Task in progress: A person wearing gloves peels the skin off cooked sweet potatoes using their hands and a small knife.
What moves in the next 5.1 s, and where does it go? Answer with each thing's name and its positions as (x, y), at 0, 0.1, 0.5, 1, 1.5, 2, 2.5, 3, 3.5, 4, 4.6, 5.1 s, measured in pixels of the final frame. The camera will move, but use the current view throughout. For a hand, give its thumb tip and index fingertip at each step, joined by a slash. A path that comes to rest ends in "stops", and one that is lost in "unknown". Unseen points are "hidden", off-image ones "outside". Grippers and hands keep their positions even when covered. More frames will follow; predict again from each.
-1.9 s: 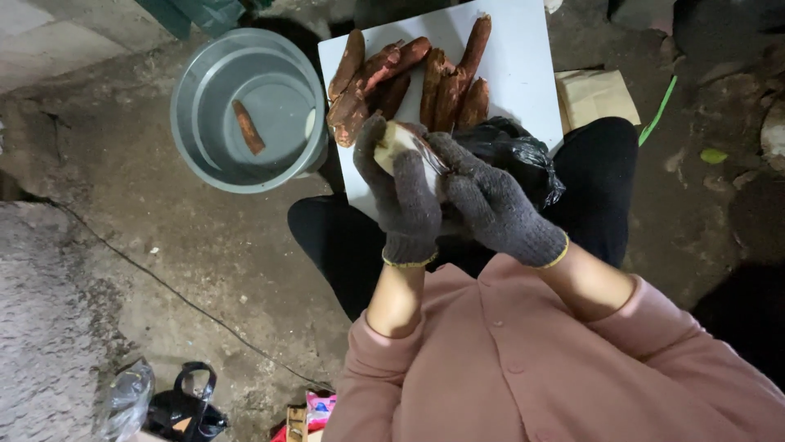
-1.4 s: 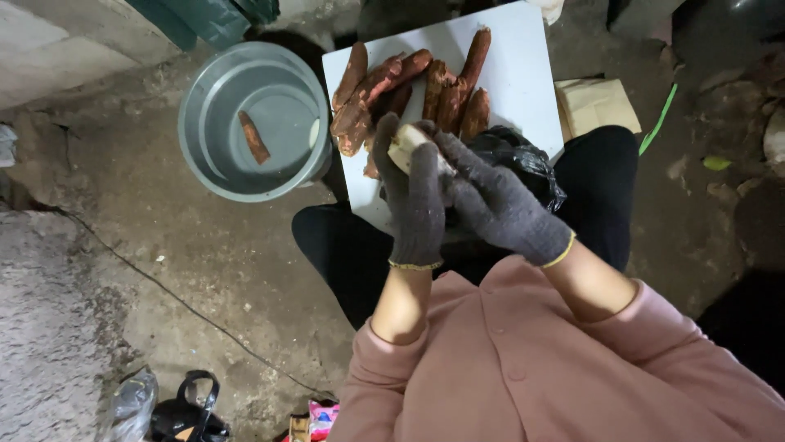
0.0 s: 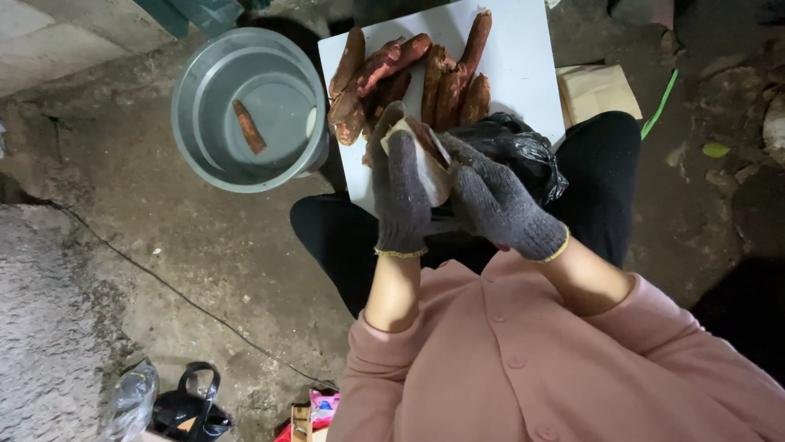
partly peeled sweet potato: (422, 160) (420, 158) (420, 155) (404, 129) (413, 133) (413, 146) (416, 160) (413, 162) (429, 158) (441, 172) (411, 169) (414, 164)
small knife with pink handle: hidden hidden (446, 166) (433, 141) (441, 141) (443, 157) (436, 166) (443, 168) hidden hidden (450, 188) (452, 170)
left hand: (396, 130)/(385, 108) (389, 129)/(376, 108) (418, 132)/(399, 111) (398, 102)/(386, 85) (392, 108)/(384, 86) (415, 131)/(393, 106) (399, 145)/(378, 116) (415, 158)/(391, 128) (439, 144)/(412, 118) (433, 153)/(422, 129) (378, 139)/(376, 118) (421, 144)/(390, 126)
right hand: (453, 160)/(429, 134) (448, 172)/(433, 131) (449, 166)/(436, 122) (436, 145)/(420, 111) (436, 144)/(421, 112) (440, 158)/(425, 128) (455, 188)/(449, 159) (439, 191)/(426, 149) (442, 174)/(436, 125) (470, 147)/(451, 126) (452, 184)/(433, 129) (451, 167)/(434, 177)

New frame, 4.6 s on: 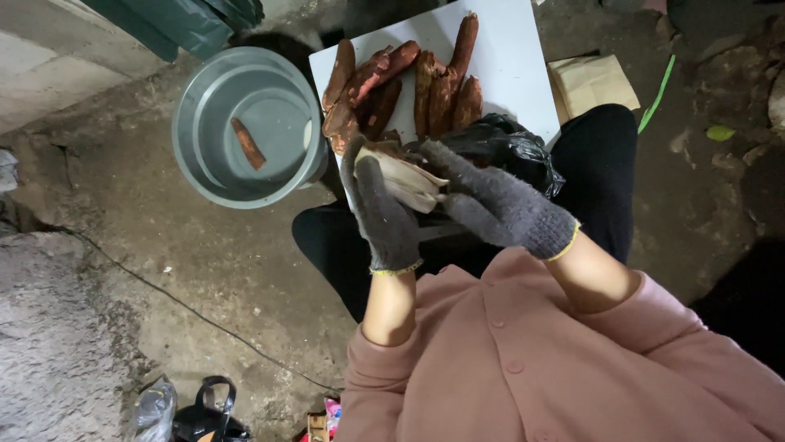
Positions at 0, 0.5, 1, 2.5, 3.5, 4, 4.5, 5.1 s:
partly peeled sweet potato: (402, 179) (404, 175) (412, 182) (418, 173) (434, 182) (438, 185) (444, 173) (439, 163)
small knife with pink handle: (439, 198) (439, 180) (471, 216) (450, 169) (456, 170) (456, 170) (465, 161) (492, 204)
left hand: (367, 154)/(364, 132) (409, 156)/(378, 139) (403, 160)/(380, 133) (449, 166)/(418, 128) (464, 185)/(434, 150) (475, 174)/(441, 132) (478, 183)/(427, 132) (457, 159)/(430, 116)
right hand: (440, 194)/(418, 141) (438, 178)/(423, 187) (447, 164)/(448, 194) (443, 169)/(437, 172) (463, 174)/(442, 156) (454, 152)/(439, 157) (473, 168)/(448, 136) (466, 172)/(455, 159)

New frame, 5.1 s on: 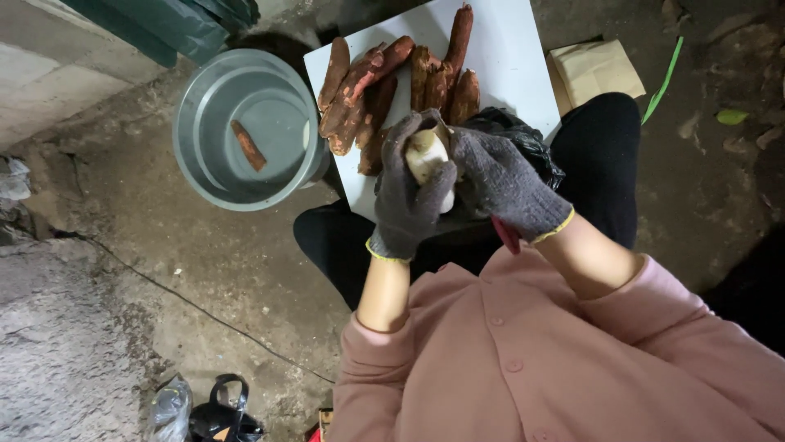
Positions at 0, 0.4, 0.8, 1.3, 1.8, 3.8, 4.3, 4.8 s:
partly peeled sweet potato: (429, 163) (428, 156) (423, 166) (407, 157) (412, 163) (410, 168) (407, 167) (410, 173)
small knife with pink handle: (486, 203) (495, 197) (488, 204) (428, 177) (439, 170) (490, 203) (483, 205) (476, 208)
left hand: (447, 159)/(418, 116) (418, 128)/(399, 114) (432, 171)/(391, 145) (407, 138)/(373, 129) (381, 128)/(371, 130) (386, 148)/(389, 139) (405, 169)/(373, 157) (390, 149)/(382, 133)
right hand: (459, 171)/(447, 158) (457, 121)/(450, 146) (456, 151)/(433, 128) (428, 184)/(411, 153) (429, 176)/(430, 123) (453, 167)/(447, 120) (449, 185)/(429, 129) (443, 143)/(426, 153)

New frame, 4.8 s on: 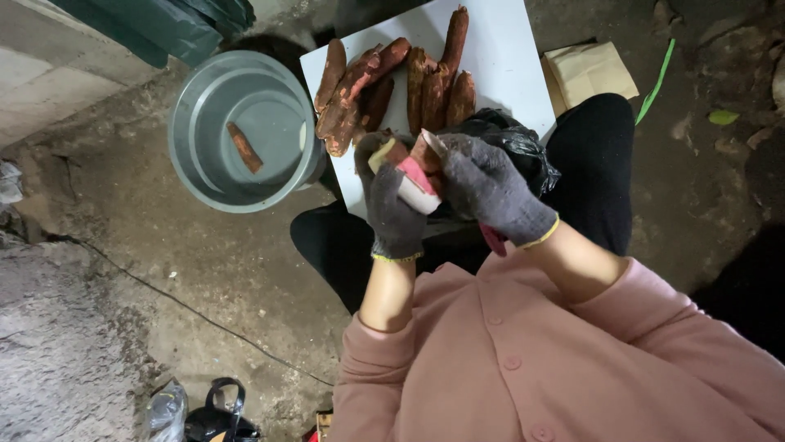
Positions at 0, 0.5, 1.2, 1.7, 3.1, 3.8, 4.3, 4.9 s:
partly peeled sweet potato: (408, 176) (414, 189) (404, 188) (421, 185) (389, 152) (394, 156) (399, 155) (407, 162)
small knife with pink handle: (475, 210) (499, 211) (471, 176) (491, 196) (412, 155) (420, 150) (422, 145) (425, 154)
left hand: (388, 152)/(381, 136) (386, 159)/(433, 150) (386, 169)/(395, 157) (395, 160)/(402, 166) (373, 133)/(361, 122) (398, 144)/(370, 136) (408, 136)/(376, 124) (399, 149)/(380, 131)
right hand: (441, 146)/(425, 156) (481, 127)/(466, 129) (464, 192)/(453, 149) (498, 94)/(482, 118) (424, 169)/(410, 124) (424, 163)/(406, 122) (427, 161)/(412, 123) (429, 162)/(406, 136)

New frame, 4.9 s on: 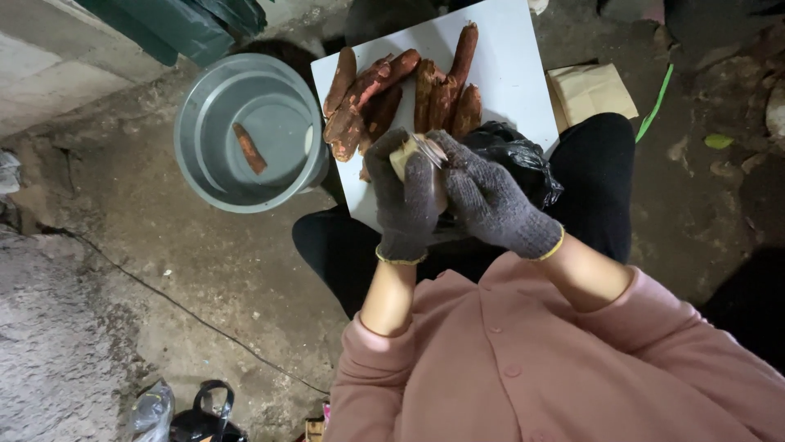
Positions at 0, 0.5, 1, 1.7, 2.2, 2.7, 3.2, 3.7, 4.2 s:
partly peeled sweet potato: (418, 167) (416, 170) (414, 167) (411, 158) (421, 169) (431, 185) (433, 186) (418, 195) (433, 190)
small knife with pink handle: (438, 160) (466, 200) (446, 164) (450, 163) (449, 173) (477, 199) (445, 167) (532, 188) (439, 166)
left hand: (411, 154)/(393, 136) (404, 159)/(398, 142) (390, 177)/(397, 183) (441, 140)/(399, 130) (435, 156)/(404, 145) (427, 151)/(418, 141) (419, 151)/(414, 140) (426, 172)/(410, 160) (447, 173)/(416, 147)
right hand: (442, 167)/(420, 141) (457, 166)/(442, 171) (450, 165)/(432, 132) (440, 167)/(435, 126) (440, 176)/(436, 163) (435, 166)/(438, 173) (443, 172)/(441, 165) (503, 129)/(495, 159) (438, 168)/(429, 153)

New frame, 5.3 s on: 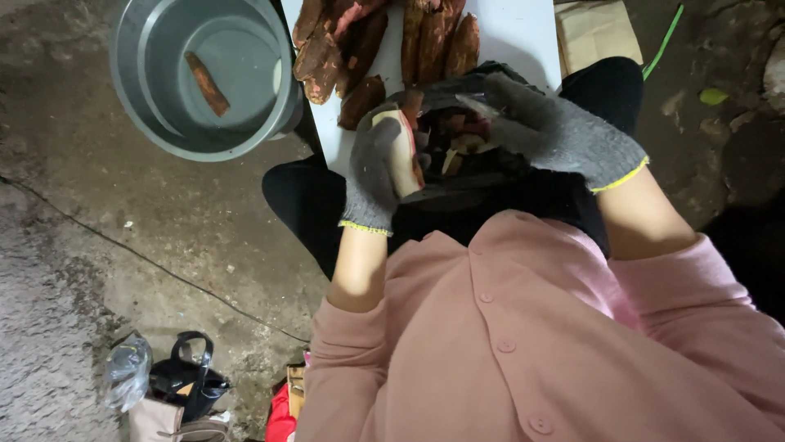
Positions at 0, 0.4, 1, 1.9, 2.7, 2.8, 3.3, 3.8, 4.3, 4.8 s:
partly peeled sweet potato: (401, 152) (397, 130) (387, 119) (405, 124) (409, 125) (412, 124) (425, 117) (415, 123) (413, 128) (405, 114)
small knife with pink handle: (486, 112) (441, 165) (421, 156) (438, 147) (443, 132) (441, 128) (455, 116) (440, 94) (443, 133) (439, 105)
left hand: (391, 119)/(409, 114) (409, 123)/(365, 98) (339, 108)/(343, 69) (353, 94)/(366, 67) (365, 84)/(364, 67) (376, 71)/(376, 58) (412, 71)/(395, 60) (434, 98)/(387, 74) (381, 103)/(372, 86) (426, 89)/(388, 61)
right hand: (474, 125)/(474, 72) (445, 169)/(433, 100) (437, 165)/(426, 110) (440, 152)/(421, 97) (453, 139)/(453, 163) (457, 132)/(454, 158) (433, 113)/(425, 78) (446, 103)/(431, 78) (429, 139)/(423, 97) (433, 105)/(416, 75)

